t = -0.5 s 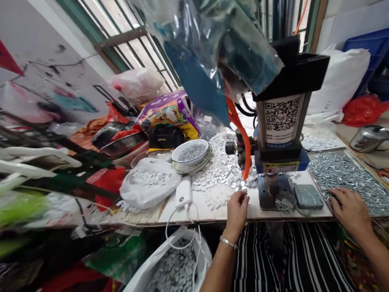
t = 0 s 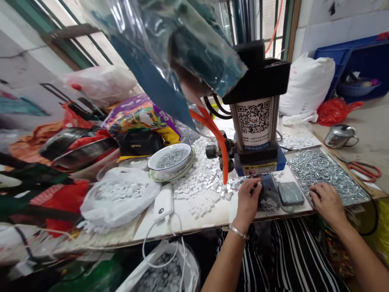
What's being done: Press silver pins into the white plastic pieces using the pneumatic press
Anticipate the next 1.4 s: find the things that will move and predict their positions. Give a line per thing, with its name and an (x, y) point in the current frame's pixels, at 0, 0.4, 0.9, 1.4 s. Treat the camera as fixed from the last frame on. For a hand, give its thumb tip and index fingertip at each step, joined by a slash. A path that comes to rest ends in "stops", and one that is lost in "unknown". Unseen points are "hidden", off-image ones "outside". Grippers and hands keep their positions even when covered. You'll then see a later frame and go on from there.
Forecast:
silver pin: hidden hidden (320, 184) (273, 210)
left hand: (259, 187)/(260, 181) (264, 211)/(267, 209) (266, 210)/(269, 212) (272, 211)/(272, 215)
right hand: (311, 192)/(309, 191) (313, 190)/(312, 193) (318, 186)/(317, 186) (273, 207)/(273, 211)

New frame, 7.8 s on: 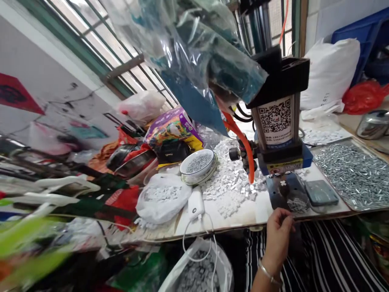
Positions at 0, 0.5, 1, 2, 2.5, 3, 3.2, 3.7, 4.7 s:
small cross-shaped hub piece: (283, 182) (283, 182) (283, 182) (283, 182) (283, 182) (281, 181) (282, 178) (279, 178) (277, 176)
white plastic piece: hidden hidden hidden (292, 210) (289, 204) (289, 180) (285, 177) (280, 177) (282, 174)
left hand: (293, 217)/(292, 219) (276, 207)/(277, 209) (256, 186)/(257, 181) (297, 214)/(290, 210) (294, 207)/(290, 205) (282, 183)/(280, 179) (286, 180)/(284, 179) (285, 182)/(282, 177) (287, 180)/(287, 177)

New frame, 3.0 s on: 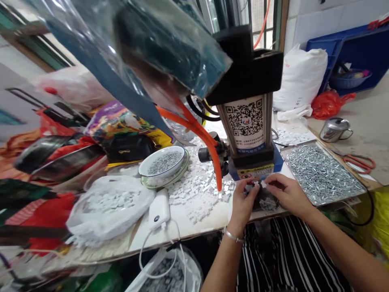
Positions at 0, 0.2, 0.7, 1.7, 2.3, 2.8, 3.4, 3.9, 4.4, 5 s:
white plastic piece: (263, 184) (259, 181) (255, 181) (256, 178) (257, 184) (258, 189) (257, 181) stops
silver pin: hidden hidden hidden hidden hidden hidden (301, 183) (285, 197) (269, 199) (268, 202)
left hand: (257, 187)/(255, 183) (260, 184)/(258, 182) (259, 186)/(256, 181) (261, 184)/(261, 181) (255, 181)/(258, 183) (260, 193)/(256, 198) (260, 194)/(260, 198) (265, 201)/(269, 204) (267, 201)/(268, 204) (247, 194)/(250, 196)
right hand: (267, 187)/(264, 184) (262, 180)/(258, 179) (259, 185)/(251, 186) (292, 198)/(287, 193) (310, 185)/(310, 185) (314, 185)/(315, 186) (304, 187)/(299, 183) (287, 196)/(285, 194) (271, 196)/(270, 198) (271, 203)/(269, 206)

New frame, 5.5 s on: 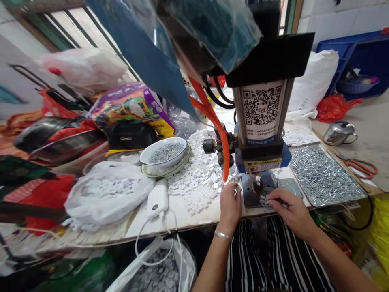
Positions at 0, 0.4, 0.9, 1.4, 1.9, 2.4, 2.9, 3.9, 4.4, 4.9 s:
white plastic piece: (236, 189) (259, 206) (258, 202) (262, 177) (258, 176) (257, 177) (257, 177) hidden hidden hidden
left hand: (239, 190)/(241, 187) (258, 210)/(257, 197) (259, 205)/(254, 197) (257, 182)/(257, 177) (261, 180)/(258, 179) (260, 182)/(257, 175) (260, 179)/(259, 178) (260, 174)/(258, 176) (251, 174)/(250, 175) (264, 205)/(267, 202)
right hand: (271, 200)/(269, 203) (264, 201)/(262, 206) (267, 209)/(255, 202) (266, 179)/(263, 178) (262, 177)/(258, 176) (261, 181)/(252, 179) (284, 189)/(275, 185) (304, 184)/(301, 179) (306, 183)/(306, 185) (310, 181)/(310, 181)

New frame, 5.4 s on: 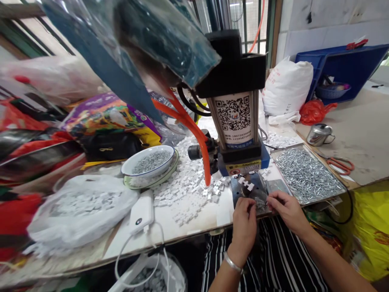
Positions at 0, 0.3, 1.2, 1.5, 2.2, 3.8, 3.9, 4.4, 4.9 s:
white plastic piece: hidden hidden hidden (236, 197) (247, 203) hidden hidden hidden hidden
silver pin: (267, 199) (257, 201) (255, 207) (254, 204) hidden hidden hidden hidden hidden
left hand: (254, 206)/(257, 207) (256, 206)/(256, 208) (221, 189)/(222, 187) (238, 197)/(234, 198) (248, 203)/(249, 203) unknown
right hand: (267, 198)/(267, 203) (259, 198)/(259, 203) (258, 207)/(258, 212) (256, 205)/(255, 211) (256, 207)/(246, 203) unknown

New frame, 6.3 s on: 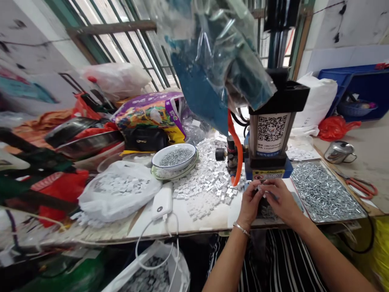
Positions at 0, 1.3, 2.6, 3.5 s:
left hand: (263, 191)/(262, 185) (261, 185)/(259, 186) (274, 212)/(272, 213) (270, 210)/(272, 212)
right hand: (269, 193)/(261, 189) (317, 201)/(316, 203) (276, 206)/(275, 210) (274, 204)/(273, 209)

